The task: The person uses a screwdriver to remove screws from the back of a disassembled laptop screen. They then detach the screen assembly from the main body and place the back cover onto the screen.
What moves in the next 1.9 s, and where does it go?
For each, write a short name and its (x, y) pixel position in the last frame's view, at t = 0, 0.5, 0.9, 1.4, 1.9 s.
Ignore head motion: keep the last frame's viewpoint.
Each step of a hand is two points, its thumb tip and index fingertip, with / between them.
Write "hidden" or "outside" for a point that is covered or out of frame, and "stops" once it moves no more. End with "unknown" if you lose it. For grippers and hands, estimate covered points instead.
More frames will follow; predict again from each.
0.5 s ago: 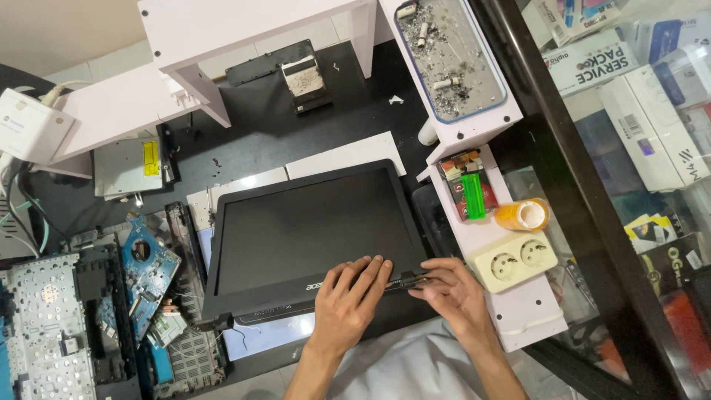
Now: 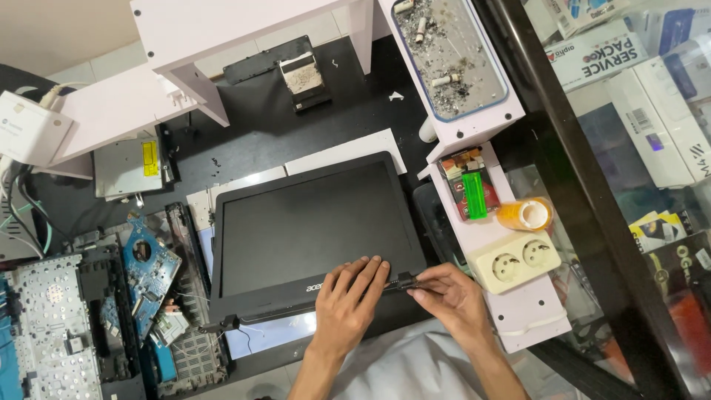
left hand: (382, 283)/(384, 261) (398, 294)/(392, 275) (399, 291)/(394, 287) (402, 289)/(398, 277) (402, 290)/(395, 277)

